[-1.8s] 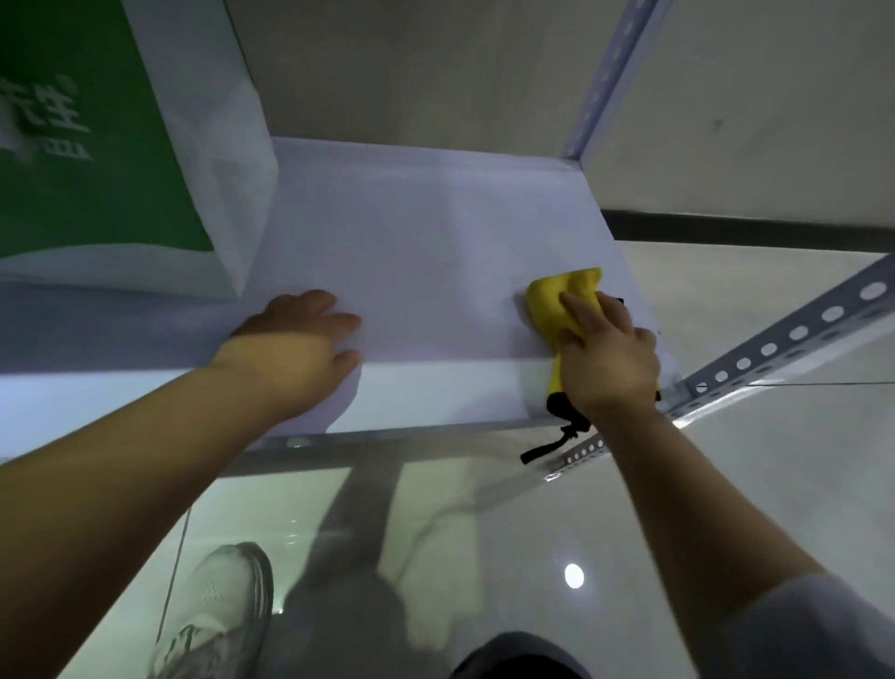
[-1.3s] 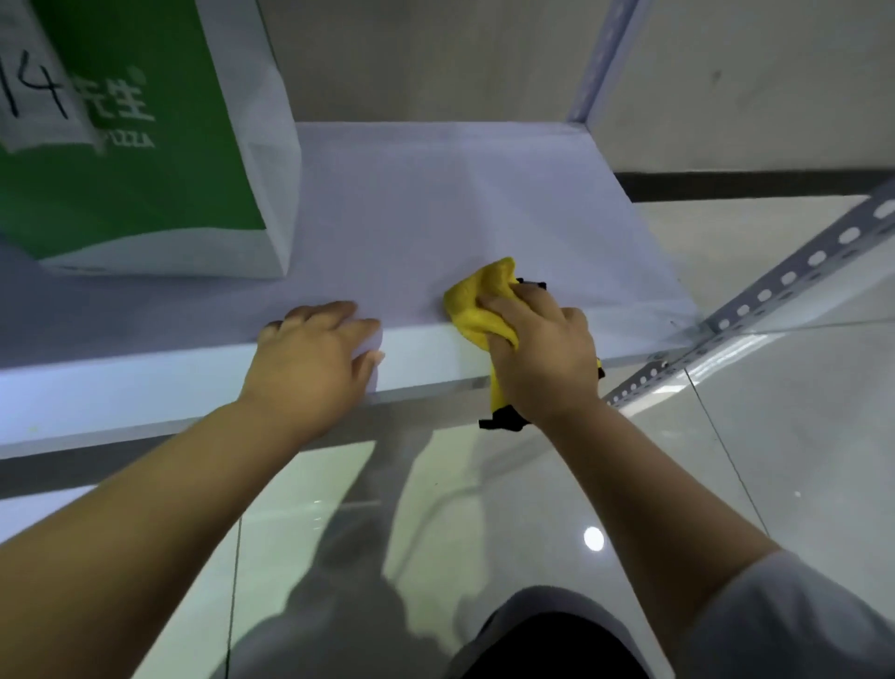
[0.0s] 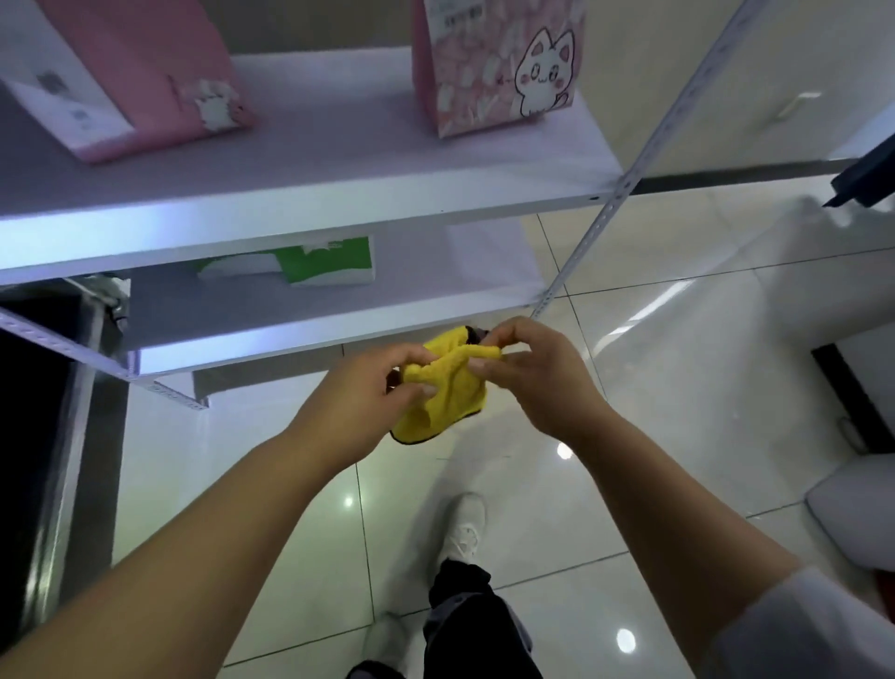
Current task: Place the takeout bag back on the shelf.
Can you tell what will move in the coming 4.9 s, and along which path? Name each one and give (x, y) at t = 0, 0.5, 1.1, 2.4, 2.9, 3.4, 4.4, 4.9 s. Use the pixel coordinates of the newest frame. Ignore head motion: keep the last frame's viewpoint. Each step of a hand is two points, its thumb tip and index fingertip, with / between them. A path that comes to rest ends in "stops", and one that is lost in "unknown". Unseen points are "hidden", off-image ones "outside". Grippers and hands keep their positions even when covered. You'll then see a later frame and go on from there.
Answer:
yellow rag with black trim: (442, 388) hidden hidden hidden outside outside outside outside
left hand: (435, 385)/(439, 365) (310, 460)/(292, 449) (481, 17)/(477, 45) outside outside outside outside unknown
right hand: (468, 365)/(483, 350) (435, 328)/(448, 314) outside outside outside outside outside unknown

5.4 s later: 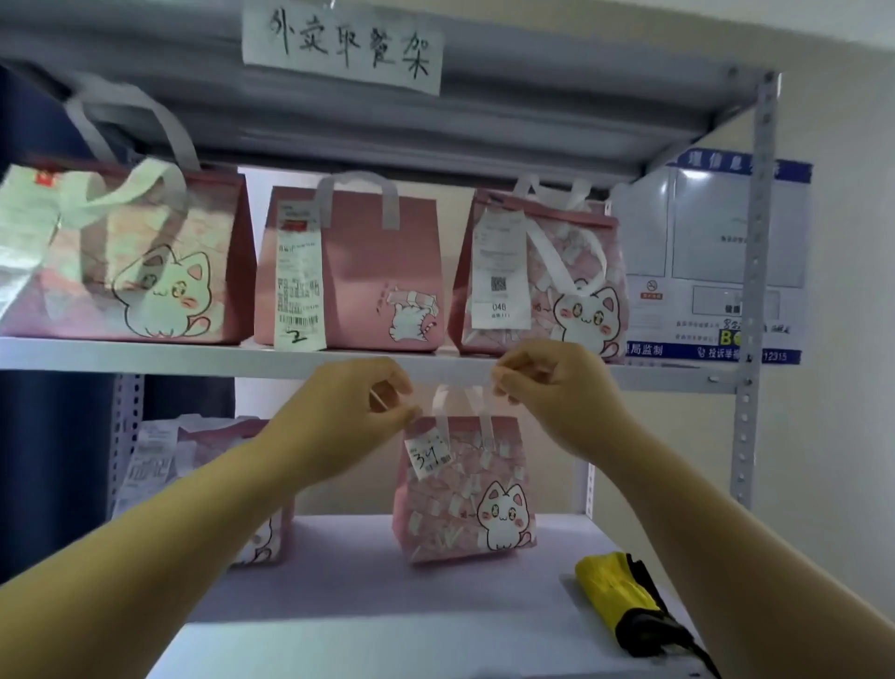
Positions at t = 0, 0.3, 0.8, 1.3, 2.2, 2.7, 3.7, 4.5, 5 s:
pink patterned cat bag, receipt 046: (538, 277) (538, 277) (541, 282) (542, 279) (563, 283) stops
pink patterned cat bag, receipt 3: (133, 255) (133, 255) (133, 255) (133, 255) (133, 255) (133, 255) (133, 255) (178, 259) (158, 277)
left hand: (422, 404)/(415, 392) (442, 366)/(436, 354) (490, 321)/(479, 299) (493, 323)/(479, 307) (293, 298)/(265, 265) (293, 302)/(275, 285) (176, 347)/(173, 330) (75, 313)/(75, 294) (60, 316)/(65, 295)
right hand: (493, 372)/(489, 378) (540, 334)/(538, 340) (597, 328)/(639, 293) (606, 322)/(623, 310) (405, 322)/(435, 280) (409, 331)/(430, 293) (253, 342)/(263, 326) (165, 323)/(185, 272) (131, 317)/(150, 283)

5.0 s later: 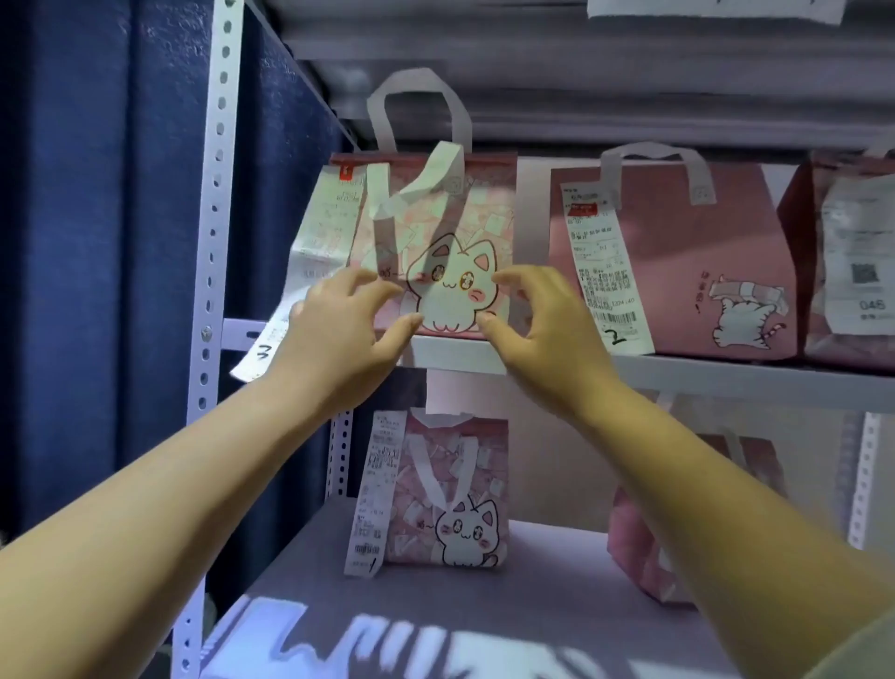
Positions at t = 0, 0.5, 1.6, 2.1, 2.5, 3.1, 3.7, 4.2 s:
pink patterned cat bag, receipt 1: (441, 493) (441, 493) (439, 503) (428, 536) (420, 539) stops
pink patterned cat bag, label 39: (664, 539) (664, 539) (664, 539) (664, 539) (664, 539) (664, 539) (704, 515) (689, 535)
left hand: (418, 308)/(401, 286) (422, 514)/(416, 516) (381, 530)/(361, 487) (350, 566)/(327, 518) (355, 539)/(326, 512) (603, 540)/(580, 521) (688, 555)/(668, 533) (650, 585)/(656, 550)
right hand: (481, 310)/(490, 273) (488, 505)/(490, 492) (480, 551)/(494, 504) (463, 597)/(484, 552) (497, 577)/(522, 533) (680, 567)/(683, 552) (769, 556)/(788, 543) (775, 597)/(788, 568)

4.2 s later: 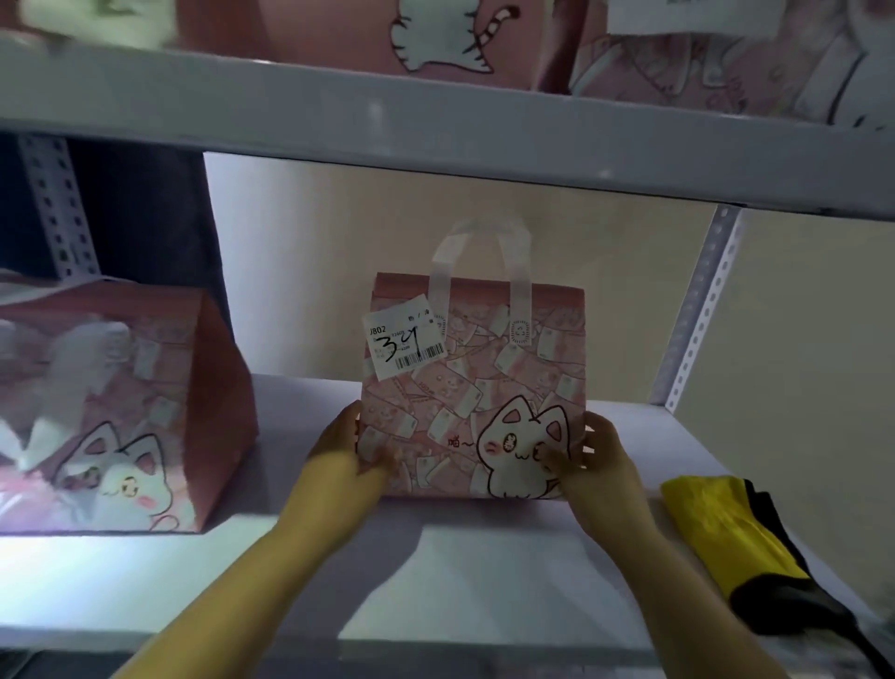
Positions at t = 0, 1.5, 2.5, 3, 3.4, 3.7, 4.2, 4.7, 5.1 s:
pink patterned cat bag, label 39: (474, 388) (405, 408) stops
plain pink bag, receipt 366: (214, 628) (214, 628) (214, 628) (234, 587) (238, 583) (211, 597) (189, 613) (181, 600) (181, 600)
left hand: (389, 450)/(396, 412) (160, 618)/(164, 565) outside outside/(160, 635) (184, 674)/(165, 626) outside/(118, 646) outside outside outside
right hand: (542, 449)/(565, 418) (426, 608)/(434, 583) outside (287, 656)/(318, 605) (270, 673)/(274, 653) outside outside outside outside

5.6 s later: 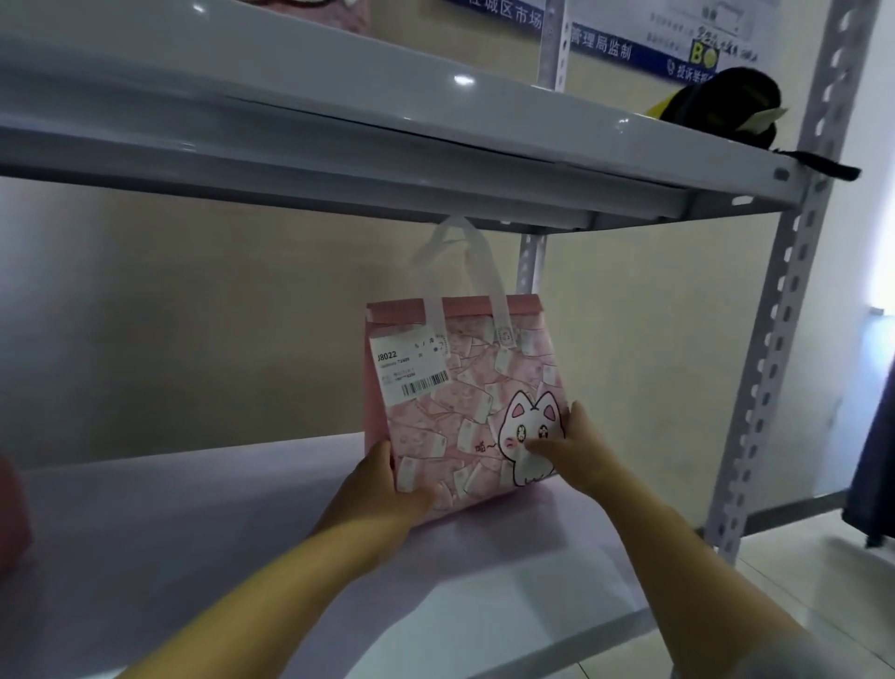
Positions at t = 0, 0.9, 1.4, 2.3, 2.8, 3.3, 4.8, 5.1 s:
pink patterned cat bag, label JB022: (466, 406) (313, 427) (270, 423) (306, 389) stops
left hand: (438, 481)/(418, 438) (148, 575)/(124, 515) (13, 616)/outside outside outside outside outside outside
right hand: (524, 446)/(553, 423) (379, 522)/(396, 475) (313, 552)/(332, 501) outside outside outside outside outside

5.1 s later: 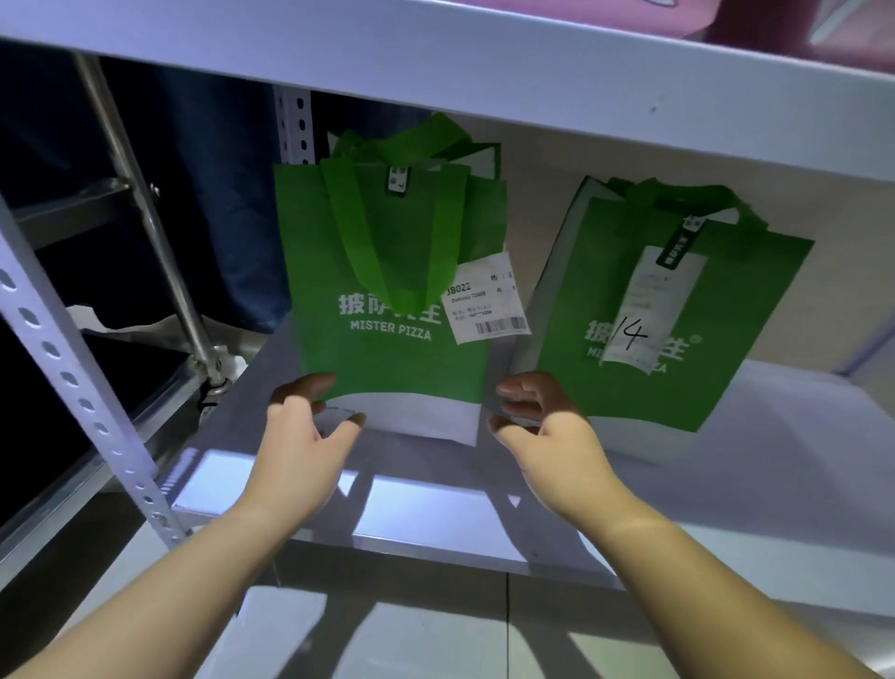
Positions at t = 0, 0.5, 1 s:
left hand: (356, 409)/(337, 374) (552, 418)/(527, 358) (576, 409)/(566, 371)
right hand: (490, 416)/(499, 386) (685, 424)/(708, 400) (683, 431)/(699, 386)

